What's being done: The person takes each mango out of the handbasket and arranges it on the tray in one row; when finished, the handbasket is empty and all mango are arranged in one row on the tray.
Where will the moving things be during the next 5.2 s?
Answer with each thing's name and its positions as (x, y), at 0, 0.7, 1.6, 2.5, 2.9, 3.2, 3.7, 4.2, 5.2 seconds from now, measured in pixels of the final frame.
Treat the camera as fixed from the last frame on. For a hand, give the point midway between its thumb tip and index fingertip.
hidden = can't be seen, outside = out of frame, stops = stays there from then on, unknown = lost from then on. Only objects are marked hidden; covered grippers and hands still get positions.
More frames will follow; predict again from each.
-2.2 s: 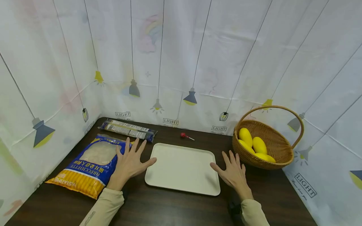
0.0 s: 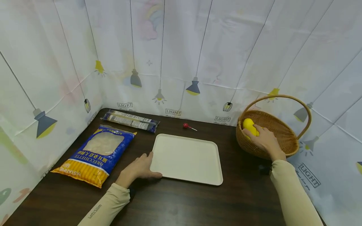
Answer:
yellow mango: (250, 138) (250, 138) hidden (250, 128) (254, 128) (252, 127) (245, 127) (231, 127) (203, 141)

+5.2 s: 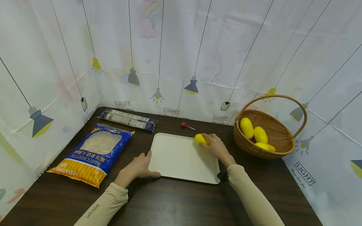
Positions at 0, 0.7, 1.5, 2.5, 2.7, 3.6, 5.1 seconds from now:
yellow mango: (201, 141) (197, 145) (178, 142) (160, 139) (159, 139) (162, 140) (162, 140)
right hand: (206, 138) (201, 142) (185, 140) (166, 137) (165, 137) (183, 133) (251, 125)

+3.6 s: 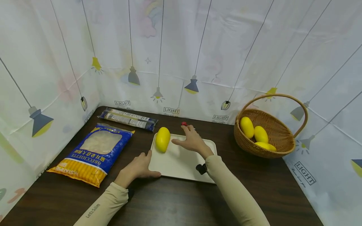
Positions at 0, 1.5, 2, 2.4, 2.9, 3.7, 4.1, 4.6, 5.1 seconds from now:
yellow mango: (266, 146) (266, 146) (266, 146) (262, 146) (261, 144) (260, 138) (257, 136) (250, 129) (228, 128)
right hand: (183, 132) (251, 124) (263, 132) (264, 136) (263, 141) (261, 135) (260, 128) (252, 121) (230, 122)

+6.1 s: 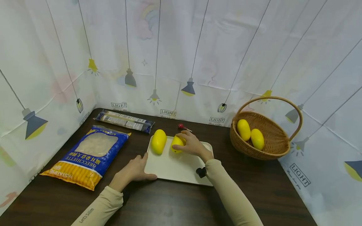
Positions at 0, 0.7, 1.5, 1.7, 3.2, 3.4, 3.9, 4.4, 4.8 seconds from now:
yellow mango: (178, 144) (171, 145) stops
right hand: (181, 140) (174, 142) (192, 133) (201, 130) (254, 132) (256, 133) (257, 135) (256, 138) (256, 139)

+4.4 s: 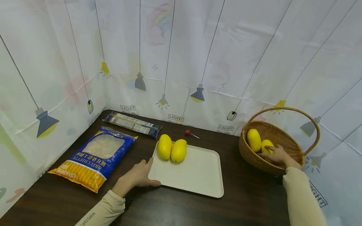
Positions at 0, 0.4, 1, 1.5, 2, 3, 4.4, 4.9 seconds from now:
yellow mango: (268, 148) (268, 149) (268, 144) (267, 139) (265, 137) (226, 142) (196, 152) (193, 154)
right hand: (267, 149) (267, 150) (268, 145) (269, 142) (268, 140) (233, 144) (203, 153) (201, 154)

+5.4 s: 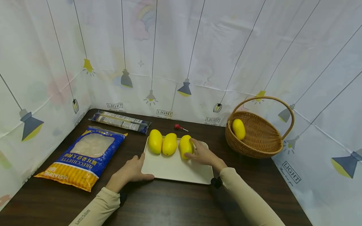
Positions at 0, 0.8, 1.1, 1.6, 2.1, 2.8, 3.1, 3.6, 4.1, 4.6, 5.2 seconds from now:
yellow mango: (239, 129) (239, 129) (239, 129) (239, 129) (239, 129) (238, 128) (237, 129) (237, 130) (238, 127) (241, 121) (239, 125)
right hand: (194, 145) (223, 127) (235, 122) (242, 121) (240, 117) (238, 122) (239, 124) (238, 127) (240, 124) (244, 119) (242, 120)

